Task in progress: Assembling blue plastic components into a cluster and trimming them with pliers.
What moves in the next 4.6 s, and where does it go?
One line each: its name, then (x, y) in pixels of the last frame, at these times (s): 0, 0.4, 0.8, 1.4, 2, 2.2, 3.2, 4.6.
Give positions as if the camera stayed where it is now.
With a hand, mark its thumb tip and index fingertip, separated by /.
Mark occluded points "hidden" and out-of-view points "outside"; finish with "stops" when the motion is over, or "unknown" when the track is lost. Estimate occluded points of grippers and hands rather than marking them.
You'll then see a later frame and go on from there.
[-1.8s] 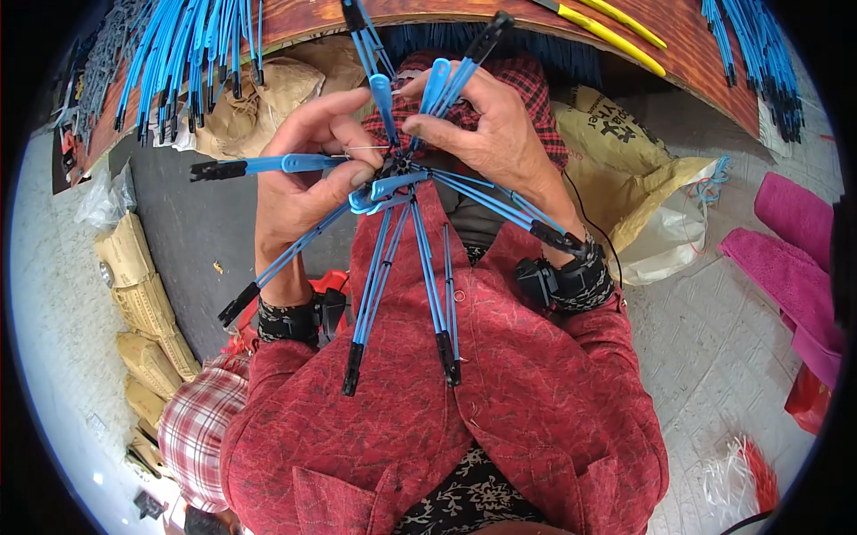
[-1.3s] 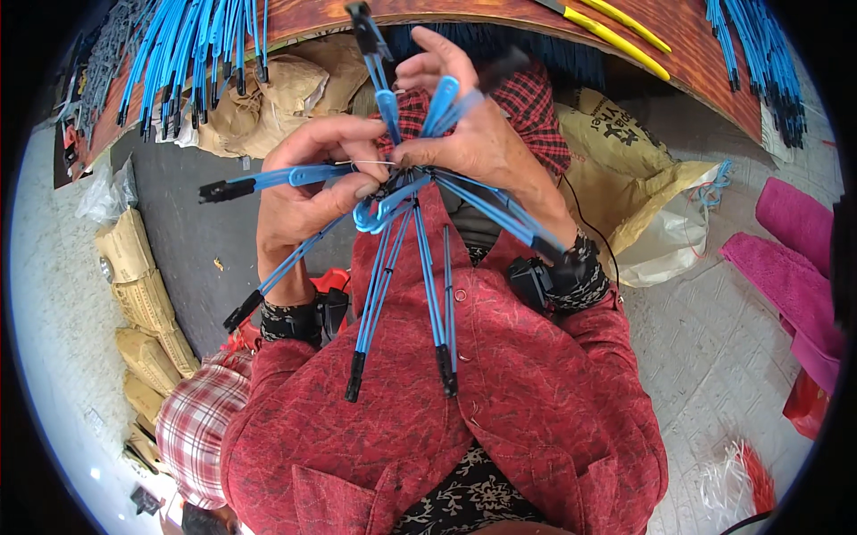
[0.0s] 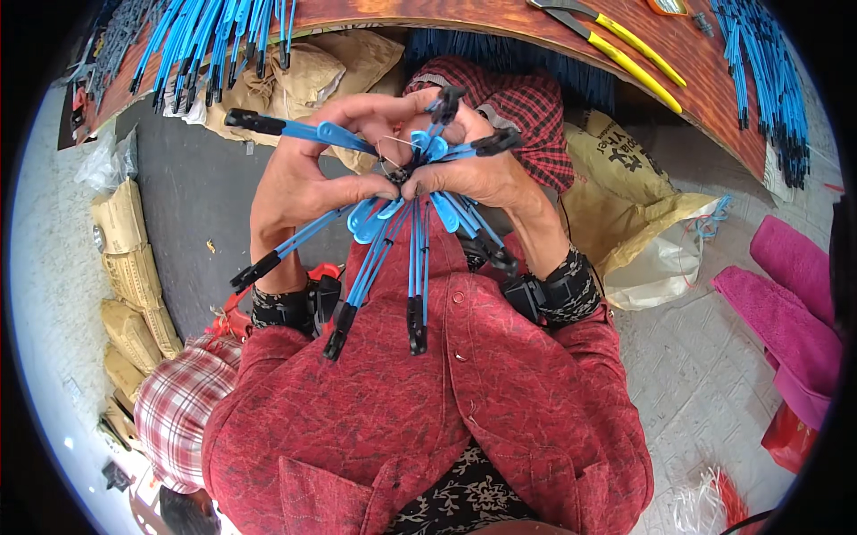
cluster of blue ribs with black tips on a wire: (403, 182) (410, 179) (418, 179) (413, 183) (417, 186) (421, 182) (428, 168) (413, 170)
left hand: (399, 202)/(406, 109) (400, 182)/(407, 94) (407, 187)/(415, 93) (395, 184)/(404, 108) (394, 198)/(396, 168) (397, 189)/(396, 166) (408, 162)/(394, 149) (391, 176)/(399, 155)
right hand: (401, 197)/(393, 114) (414, 196)/(409, 129) (425, 197)/(409, 125) (420, 191)/(407, 139) (425, 197)/(410, 133) (429, 189)/(409, 123) (434, 159)/(419, 80) (448, 112)/(444, 74)

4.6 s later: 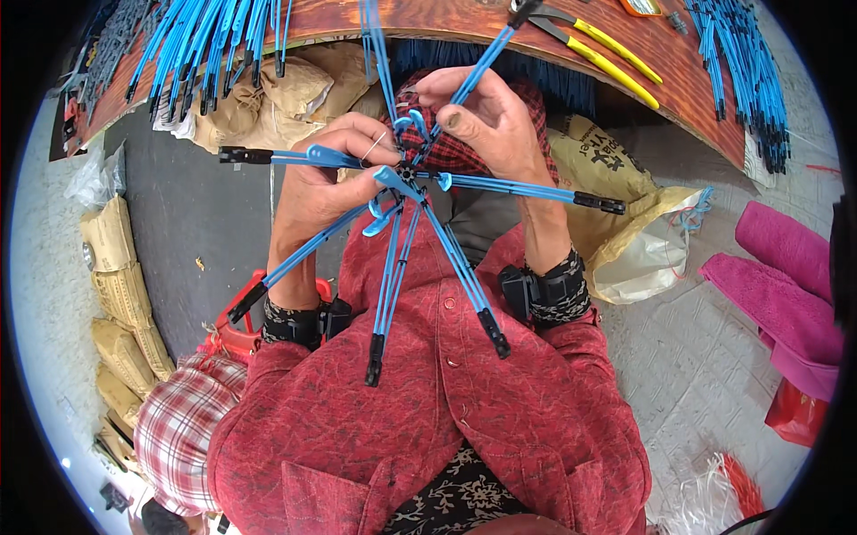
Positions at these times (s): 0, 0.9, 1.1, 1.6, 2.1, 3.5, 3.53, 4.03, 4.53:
left hand: (385, 180)/(393, 160) (380, 150)/(377, 135) (378, 164)/(376, 147) (375, 184)/(374, 158) (358, 180)/(356, 155) (382, 159)/(375, 139) (385, 160)/(378, 139) (392, 170)/(391, 149) (402, 171)/(392, 151)
right hand: (439, 117)/(433, 82) (403, 103)/(392, 94) (399, 119)/(387, 103) (391, 139)/(373, 137) (380, 154)/(367, 144) (395, 146)/(398, 128) (396, 150)/(397, 129) (417, 148)/(392, 130) (413, 178)/(408, 150)

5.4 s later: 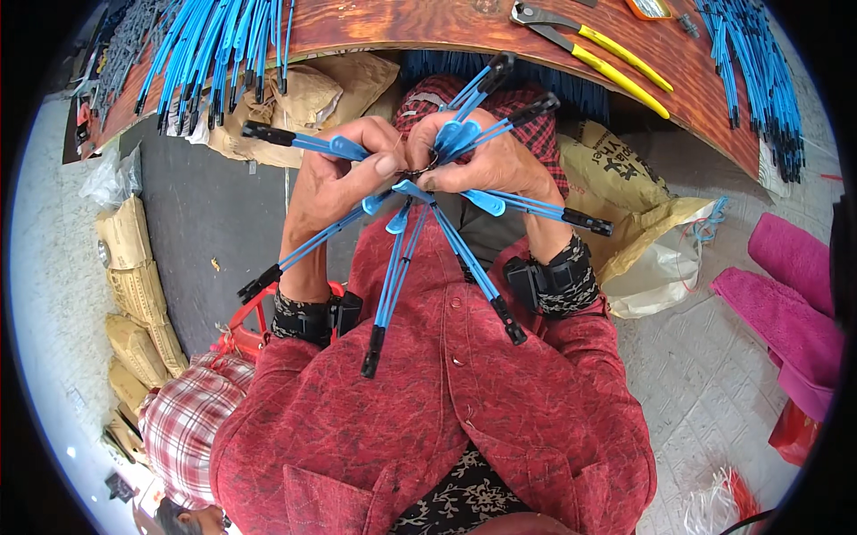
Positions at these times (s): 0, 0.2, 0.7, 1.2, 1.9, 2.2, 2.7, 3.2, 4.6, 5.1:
cluster of blue ribs with black tips on a wire: (414, 181) (415, 178) (420, 193) (421, 196) (424, 184) (421, 181) (418, 178) (408, 184) (419, 196) (421, 209)
left hand: (398, 166)/(395, 166) (401, 149)/(398, 154) (406, 198)/(399, 180) (398, 185)/(395, 174) (413, 185)/(406, 162) (409, 178)/(400, 159) (388, 178)/(392, 156) (376, 171)/(385, 158) (395, 163)/(398, 167) (396, 193)/(388, 187)
right hand: (422, 185)/(420, 170) (422, 180)/(420, 164) (425, 194)/(420, 178) (419, 198)/(419, 180) (420, 179)/(421, 163) (420, 180)/(421, 162) (415, 175)/(417, 157) (405, 174)/(400, 153) (409, 184)/(414, 158) (412, 201)/(410, 179)

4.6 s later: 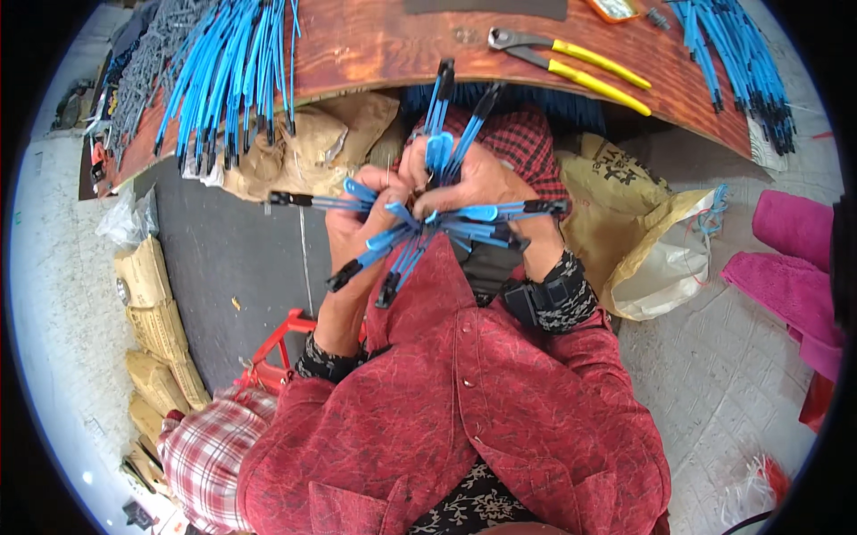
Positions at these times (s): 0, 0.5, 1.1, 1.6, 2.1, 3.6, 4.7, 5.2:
cluster of blue ribs with black tips on a wire: (423, 221) (426, 232) (441, 221) (437, 222) (447, 212) (460, 201) (479, 185) (468, 211)
gray notched plastic tube: hidden hidden hidden hidden hidden (419, 26) outside outside
left hand: (398, 192)/(401, 196) (400, 219)/(393, 215) (414, 215)/(411, 208) (420, 231)/(422, 188) (390, 45)/(393, 30) (413, 43)/(429, 16) outside outside
right hand: (413, 211)/(415, 187) (417, 226)/(413, 206) (431, 213)/(421, 194) (435, 218)/(433, 199) (449, 205)/(425, 188) (467, 200)/(466, 183) (483, 190)/(474, 176) (468, 213)/(463, 195)

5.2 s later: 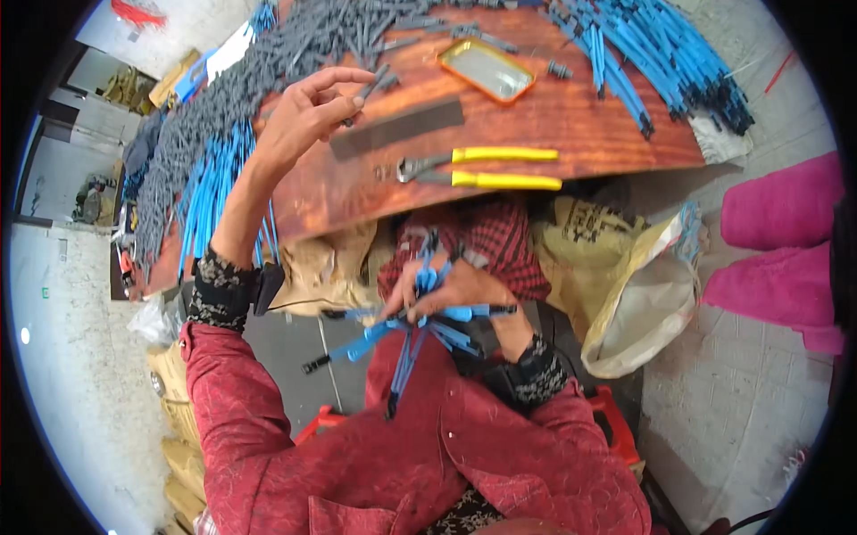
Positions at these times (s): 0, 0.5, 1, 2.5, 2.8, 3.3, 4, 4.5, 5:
cluster of blue ribs with black tips on a wire: (415, 318) (397, 331) (394, 336) (390, 326) (387, 330) stops
gray notched plastic tube: (364, 94) (363, 286) (375, 301) (370, 301) (373, 310) stops
left hand: (357, 104)/(367, 89) (356, 294)/(377, 266) (367, 308)/(371, 293) (368, 301)/(374, 286) (365, 308)/(370, 295) (364, 320)/(370, 302) (360, 327)/(368, 306) stops
right hand: (415, 321)/(409, 306) (398, 327)/(399, 314) (394, 329)/(394, 313) (388, 327)/(391, 311) (384, 331)/(381, 316) (383, 334)/(379, 319) (381, 330)/(373, 311) (379, 335)/(375, 315) (378, 333)/(381, 308)

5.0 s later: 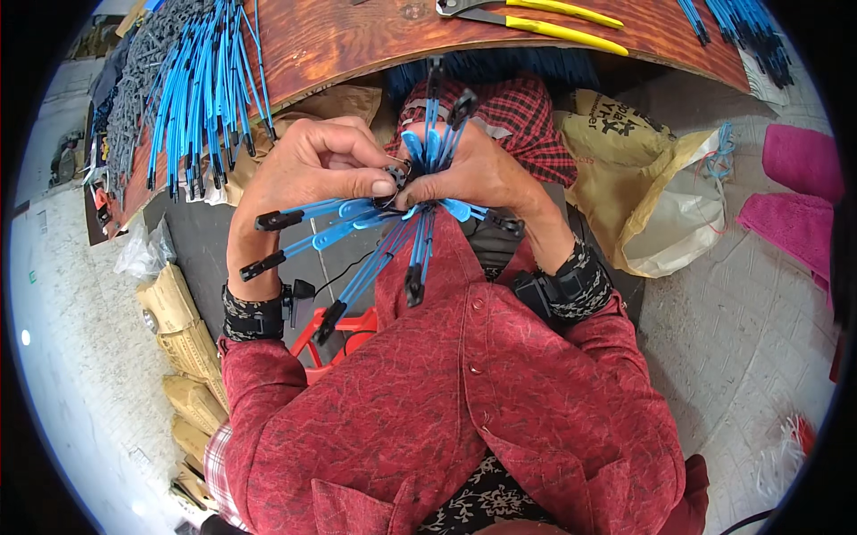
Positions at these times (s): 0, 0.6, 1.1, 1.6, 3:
gray notched plastic tube: (396, 174) (405, 168) (404, 169) (396, 177) (393, 192)
left hand: (388, 193)/(392, 173) (390, 165)/(396, 161) (366, 213)/(400, 150) (354, 210)/(391, 156) (388, 218)/(396, 177)
right hand: (402, 204)/(404, 174) (406, 196)/(406, 162) (407, 194)/(419, 165) (399, 203)/(413, 169) (400, 221)/(411, 180)

